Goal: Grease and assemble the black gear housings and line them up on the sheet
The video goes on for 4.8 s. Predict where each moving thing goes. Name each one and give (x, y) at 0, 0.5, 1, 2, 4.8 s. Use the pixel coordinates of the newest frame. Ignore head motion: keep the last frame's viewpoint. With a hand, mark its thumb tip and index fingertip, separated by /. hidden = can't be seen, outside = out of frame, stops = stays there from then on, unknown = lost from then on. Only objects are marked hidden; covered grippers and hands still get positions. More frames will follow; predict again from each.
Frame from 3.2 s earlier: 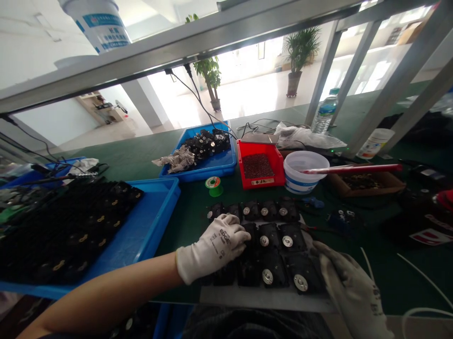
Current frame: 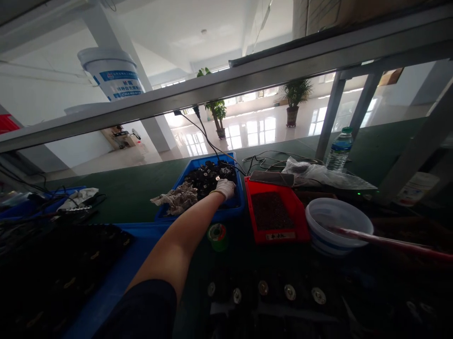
black gear housing cover with metal disc: hidden (209, 315) (234, 335) (238, 336) outside
left hand: (239, 190)/(236, 186) (208, 319)/(219, 300) outside outside (191, 334)/(204, 317)

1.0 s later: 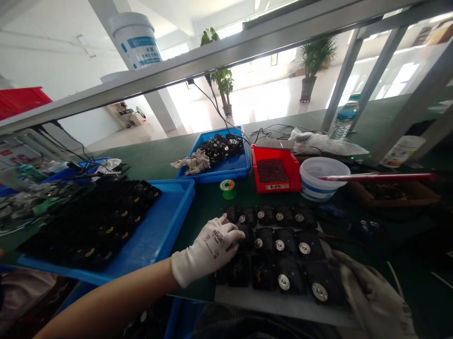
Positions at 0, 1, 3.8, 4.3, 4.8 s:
black gear housing cover with metal disc: hidden hidden (215, 229) (224, 239) (224, 240)
left hand: (238, 244)/(244, 239) (242, 246)/(245, 242) (214, 231)/(222, 224) (216, 250)/(224, 243) (216, 247)/(224, 244)

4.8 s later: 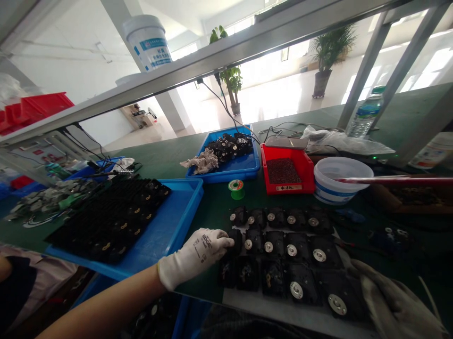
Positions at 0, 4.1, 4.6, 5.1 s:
black gear housing cover with metal disc: hidden (214, 203) (268, 275) (269, 276)
left hand: (224, 248)/(233, 245) (219, 206)/(222, 202) (268, 291)/(275, 281) (263, 287)/(277, 284)

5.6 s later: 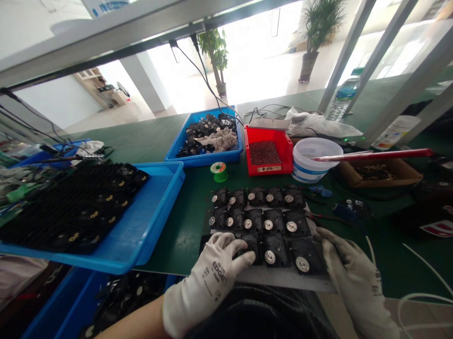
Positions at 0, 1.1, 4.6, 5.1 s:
left hand: (238, 260)/(254, 256) (236, 257)/(254, 257) (208, 153)/(208, 149) (204, 153)/(202, 153)

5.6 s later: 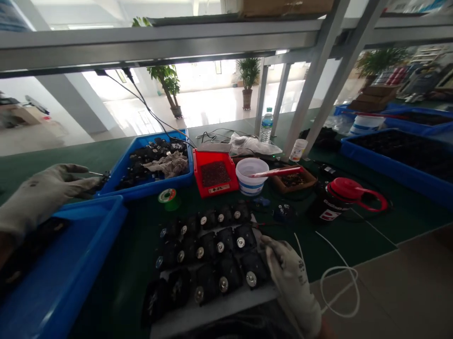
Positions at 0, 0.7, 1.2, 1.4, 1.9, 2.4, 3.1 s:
black gear housing cover with metal disc: (152, 211) (162, 301) (184, 287) (184, 288) (184, 288) (182, 291) (185, 293)

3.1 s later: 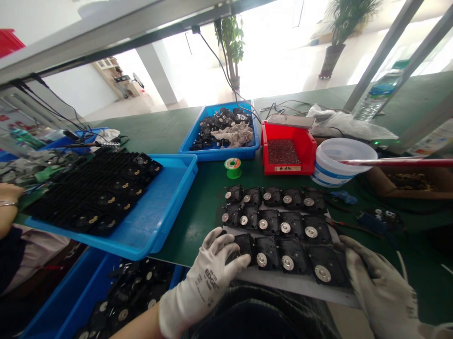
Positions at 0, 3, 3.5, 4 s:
black gear housing cover with metal disc: hidden hidden (203, 131) (200, 256)

